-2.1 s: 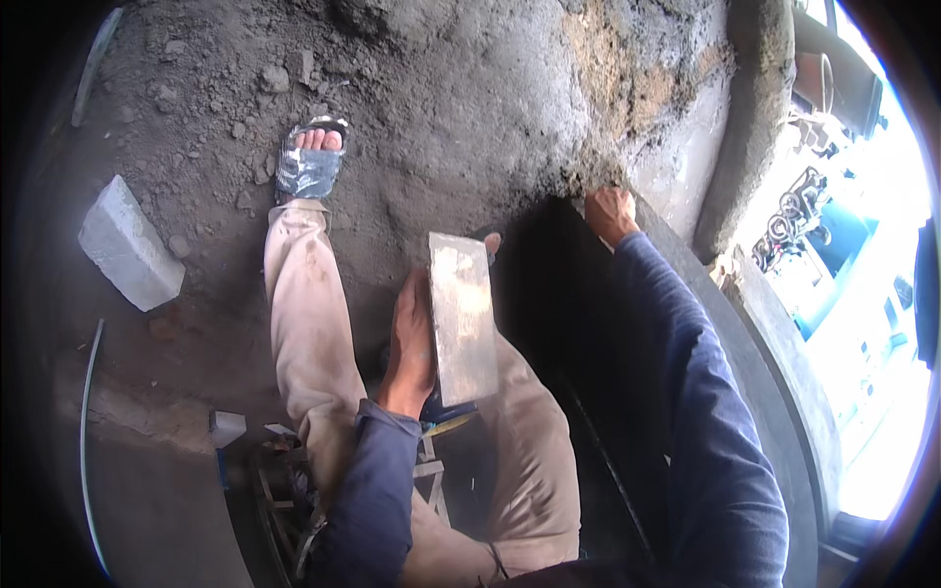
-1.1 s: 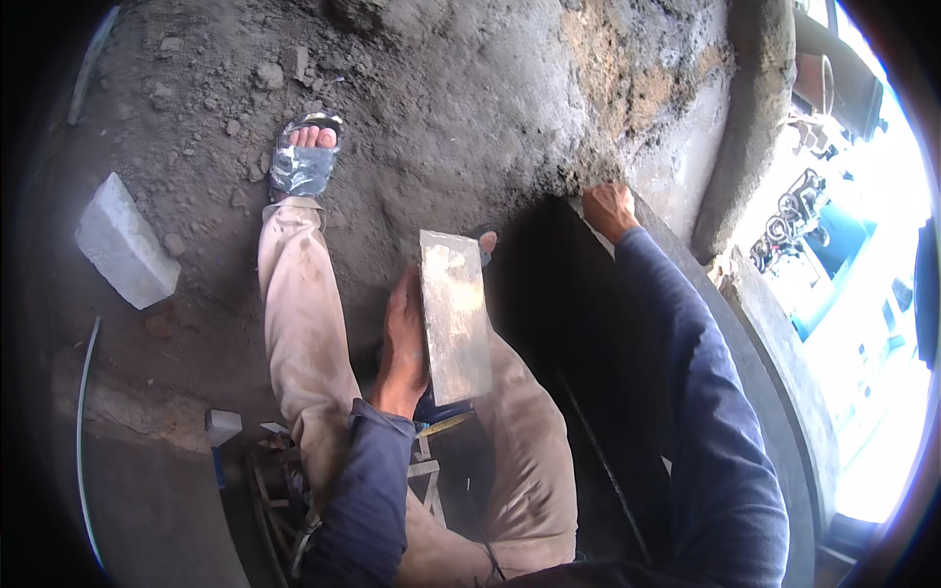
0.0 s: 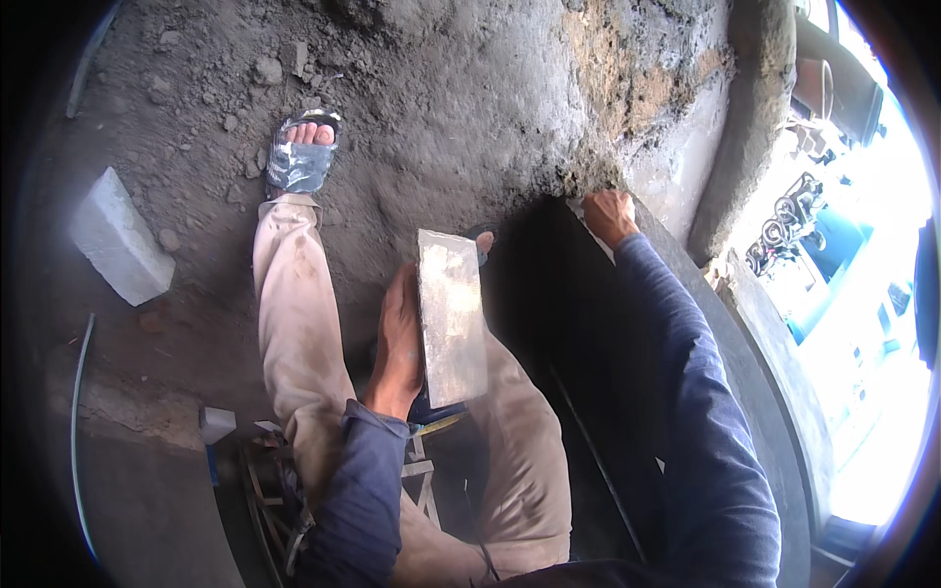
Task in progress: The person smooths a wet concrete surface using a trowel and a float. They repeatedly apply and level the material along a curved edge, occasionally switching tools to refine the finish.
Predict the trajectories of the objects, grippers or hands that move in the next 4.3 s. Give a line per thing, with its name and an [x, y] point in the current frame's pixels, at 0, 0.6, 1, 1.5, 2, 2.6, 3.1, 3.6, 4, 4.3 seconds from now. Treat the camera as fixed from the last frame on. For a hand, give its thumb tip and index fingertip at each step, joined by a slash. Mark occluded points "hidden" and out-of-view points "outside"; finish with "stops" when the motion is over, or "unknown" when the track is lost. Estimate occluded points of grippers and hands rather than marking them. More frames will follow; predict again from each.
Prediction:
rectangular plastering float: [451, 316] [449, 314] [446, 315] [426, 302] [407, 305] [406, 297] [417, 297] [434, 350] [411, 392] [383, 413]
wooden-handled putty knife: [576, 207] [572, 201] [670, 158] [555, 252] [642, 175] [647, 251] [552, 302] [447, 259] [441, 332] [409, 355]
left hand: [415, 271]/[433, 260] [418, 271]/[444, 271] [419, 270]/[440, 265] [394, 274]/[428, 272] [372, 277]/[408, 279] [384, 263]/[413, 264] [403, 263]/[421, 267] [448, 321]/[450, 317] [430, 368]/[432, 364] [396, 387]/[392, 380]
right hand: [594, 206]/[591, 209] [585, 203]/[589, 208] [674, 172]/[676, 163] [580, 248]/[562, 267] [635, 194]/[636, 190] [645, 247]/[631, 244] [544, 308]/[534, 313] [425, 362]/[452, 339] [424, 405]/[413, 384] [391, 431]/[385, 401]

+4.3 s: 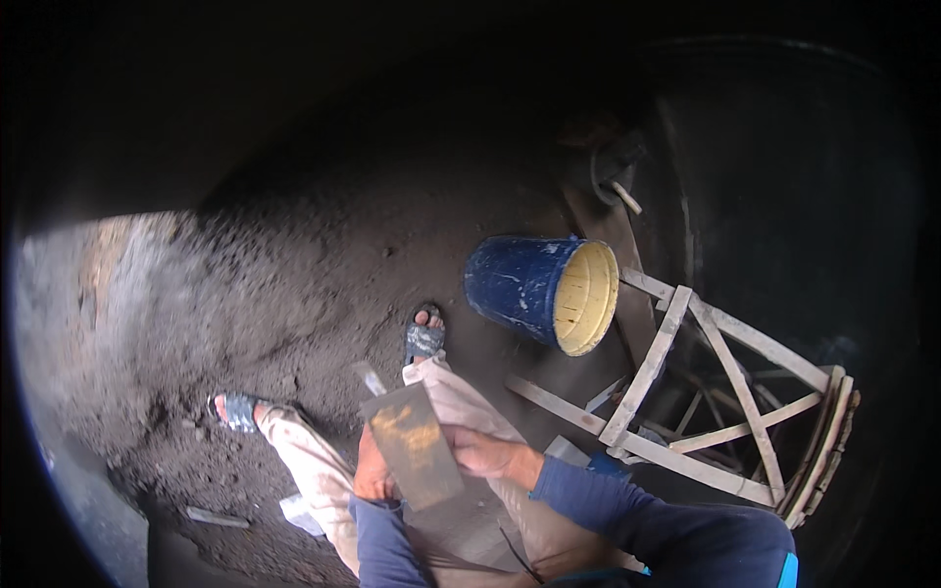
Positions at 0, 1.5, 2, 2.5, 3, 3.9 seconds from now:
rectangular plastering float: [413, 445] [604, 178] [600, 183] [627, 197] [512, 297] [174, 181]
wooden-handled putty knife: [372, 381] [373, 437] [379, 444] [387, 437] [378, 416] [259, 408]
left hand: [394, 416]/[402, 404] [393, 432]/[404, 445] [394, 436]/[406, 449] [401, 431]/[413, 442] [401, 419]/[403, 422] [260, 416]/[280, 401]
right hand: [430, 455]/[406, 434] [606, 171]/[599, 170] [606, 180]/[600, 176] [635, 206]/[624, 199] [526, 275]/[499, 275] [151, 164]/[163, 180]

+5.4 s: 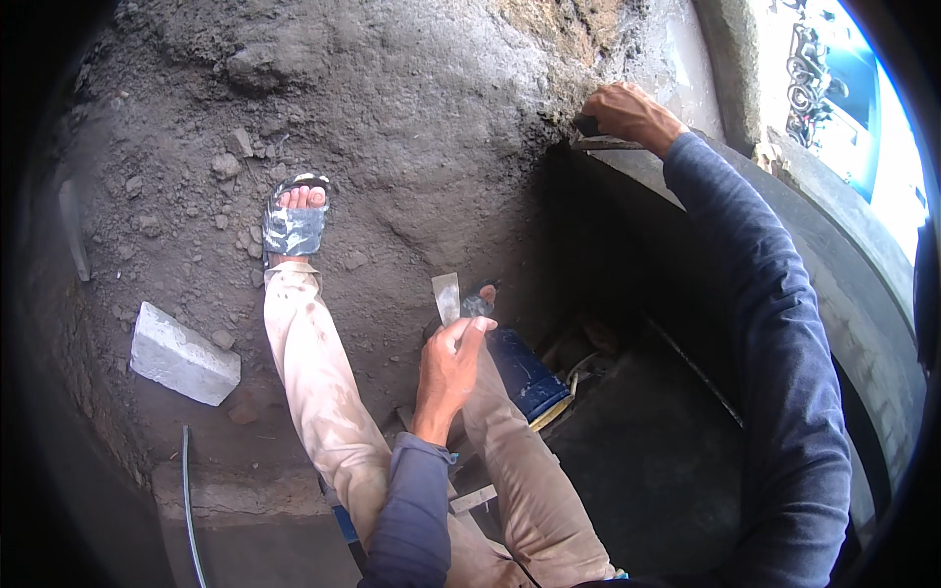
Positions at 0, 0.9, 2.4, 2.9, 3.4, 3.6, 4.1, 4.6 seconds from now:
rectangular plastering float: [604, 137] [611, 140] [633, 156] [666, 163] [652, 165] [662, 140] [624, 148] [584, 174]
right hand: [600, 117]/[594, 117] [604, 139]/[620, 128] [640, 155]/[647, 154] [676, 151]/[661, 143] [664, 144]/[653, 143] [669, 123]/[661, 122] [627, 124]/[616, 126] [596, 168]/[592, 151]

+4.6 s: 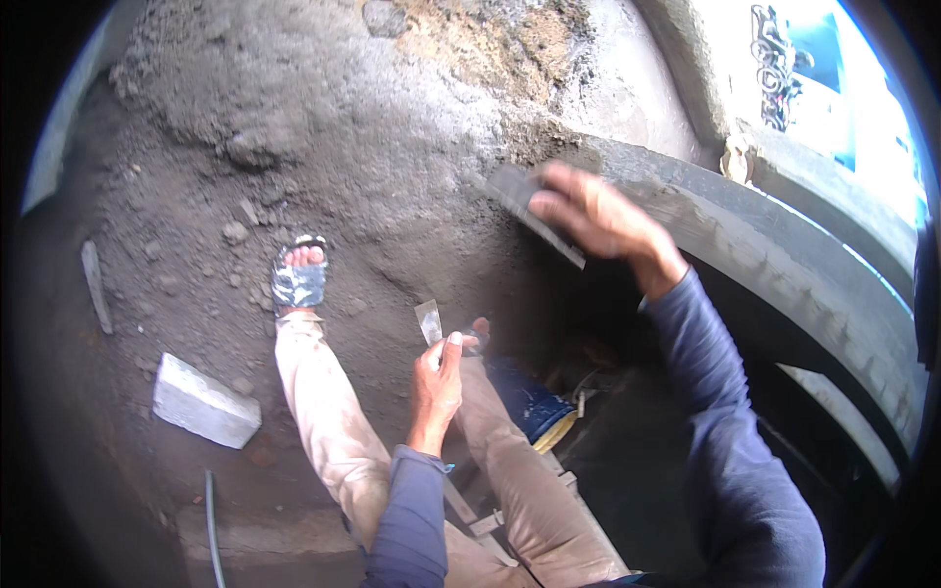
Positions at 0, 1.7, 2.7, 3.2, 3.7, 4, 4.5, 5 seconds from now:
rectangular plastering float: [529, 210] [544, 205] [575, 215] [585, 216] [601, 225] [635, 259] [581, 209] [599, 219]
wooden-handled putty knife: [432, 332] [635, 207] [634, 215] [633, 215] stops
left hand: [457, 332]/[472, 341] [685, 196]/[661, 166] [681, 200]/[669, 176] stops
right hand: [536, 204]/[535, 189] [532, 207]/[548, 222] [567, 215]/[580, 231] [581, 221]/[593, 236] [597, 231]/[608, 245] [624, 258]/[637, 275] [577, 218]/[590, 231] [599, 233]/[608, 247]

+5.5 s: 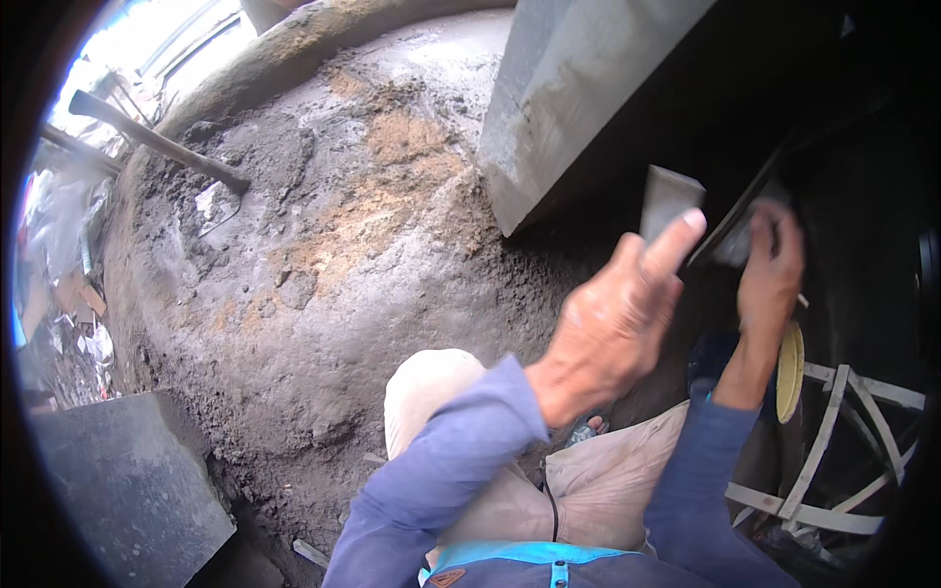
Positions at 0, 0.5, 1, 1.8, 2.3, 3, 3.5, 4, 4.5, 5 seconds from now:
rectangular plastering float: [743, 213] [610, 308] [674, 297] [639, 297] [477, 218] [493, 206] [483, 189] [489, 170] [502, 187] [507, 182]
wooden-handled putty knife: [666, 218] [693, 279] [705, 291] [745, 287] [746, 270] [758, 279] [759, 279] [755, 281] stops
left hand: [663, 292]/[676, 206] [684, 298]/[685, 272] [652, 243]/[652, 213] [605, 272]/[617, 230] [472, 222]/[461, 199] [489, 212]/[479, 194] [471, 199]/[464, 179] [483, 177]/[474, 157] [495, 187]/[486, 166] [498, 183]/[488, 161]
right hand: [755, 222]/[760, 209] [676, 311]/[651, 297] [706, 319]/[679, 303] [755, 302]/[726, 307] [758, 284]/[735, 287] [771, 294]/[747, 294] [770, 295]/[743, 293] [768, 295]/[738, 292] [767, 293]/[733, 289] [765, 291]/[728, 291]

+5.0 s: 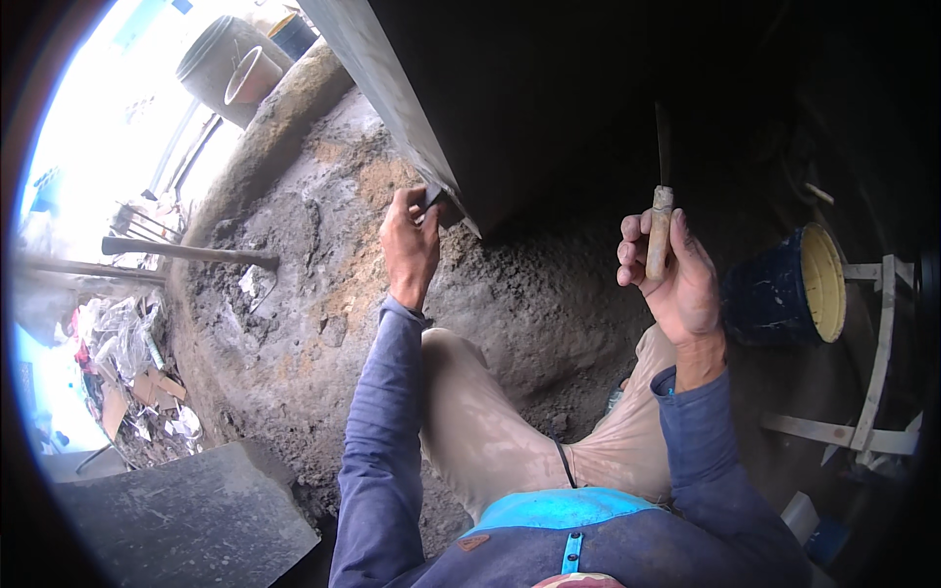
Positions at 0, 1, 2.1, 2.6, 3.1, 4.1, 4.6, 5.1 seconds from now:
rectangular plastering float: [441, 201] [612, 247] [616, 210] [522, 216] [525, 199] [542, 121] [576, 260] [801, 204]
wooden-handled putty knife: [662, 200] [576, 228] [366, 240] [331, 259] [325, 267] [340, 253] [376, 236] [437, 283]
left hand: [434, 205]/[420, 191] [582, 274]/[567, 222] [358, 244]/[376, 227] [331, 262]/[349, 249] [327, 268]/[342, 255] [339, 258]/[353, 246] [367, 241]/[386, 224] [423, 297]/[451, 272]
right hand: [688, 208]/[641, 224] [650, 239]/[608, 261] [632, 239]/[616, 203] [519, 230]/[536, 217] [518, 215]/[541, 197] [534, 153]/[573, 121] [595, 255]/[582, 239] [814, 225]/[813, 213]

